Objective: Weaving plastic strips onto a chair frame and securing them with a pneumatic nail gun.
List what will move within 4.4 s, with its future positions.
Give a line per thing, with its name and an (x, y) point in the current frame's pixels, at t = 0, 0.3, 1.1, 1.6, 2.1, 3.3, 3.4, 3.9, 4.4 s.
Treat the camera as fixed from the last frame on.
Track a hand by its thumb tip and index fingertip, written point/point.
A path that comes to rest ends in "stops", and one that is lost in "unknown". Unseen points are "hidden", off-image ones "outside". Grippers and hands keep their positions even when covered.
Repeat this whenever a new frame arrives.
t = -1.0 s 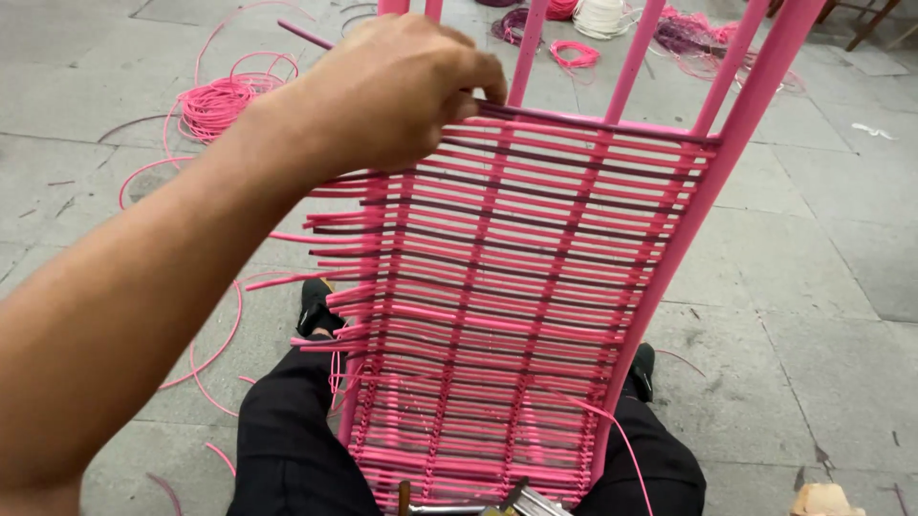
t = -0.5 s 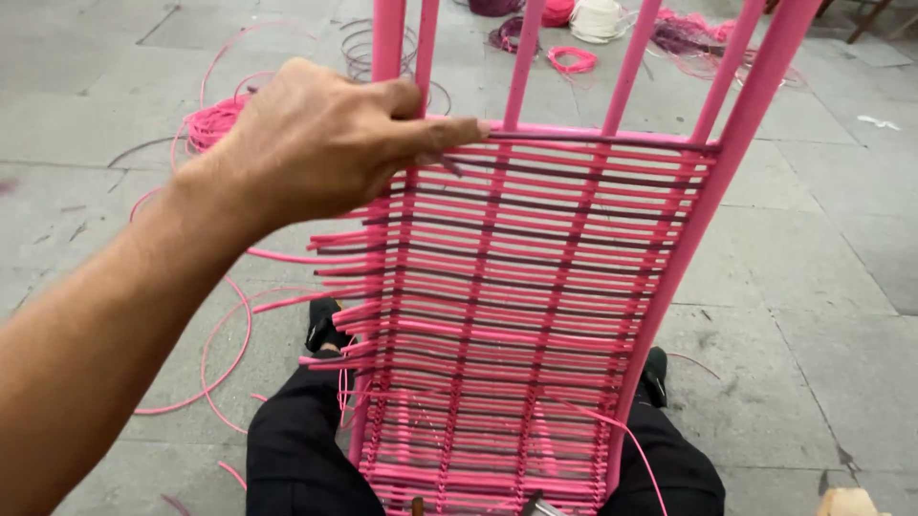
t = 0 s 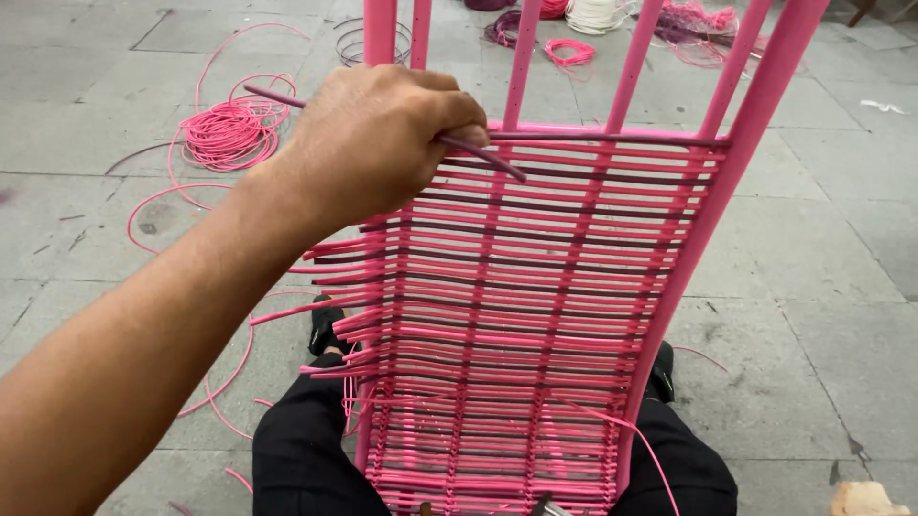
long dark purple plastic strip: (495, 135) (490, 127) (495, 121) (486, 112) (490, 115) (492, 113) (492, 111) stops
second dark purple plastic strip: (476, 151) (479, 159) (489, 154) (476, 141) (486, 142) (552, 112) (552, 111) (551, 110) (509, 354)
left hand: (477, 135)/(478, 124) (456, 125)/(461, 120) (471, 118)/(468, 118) (439, 109)/(451, 106) (453, 107)/(462, 109) (473, 93)/(457, 99) stops
right hand: (603, 469)/(581, 467) (592, 420)/(572, 420) (589, 426)/(572, 435) (583, 409)/(562, 415) (575, 392)/(555, 379) (606, 118)/(609, 119) (607, 116)/(610, 121) (608, 119)/(612, 123) (524, 370)/(521, 366)

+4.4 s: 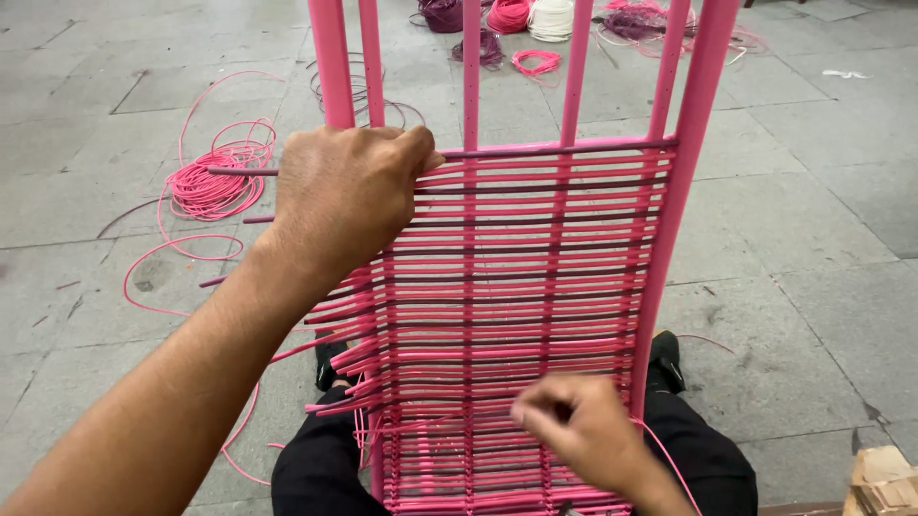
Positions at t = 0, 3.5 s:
long dark purple plastic strip: (452, 155) (472, 166)
second dark purple plastic strip: (505, 391) (520, 472)
left hand: (426, 155)/(417, 162) (492, 476)/(486, 455)
right hand: (521, 407)/(519, 402) (611, 503)/(562, 497)

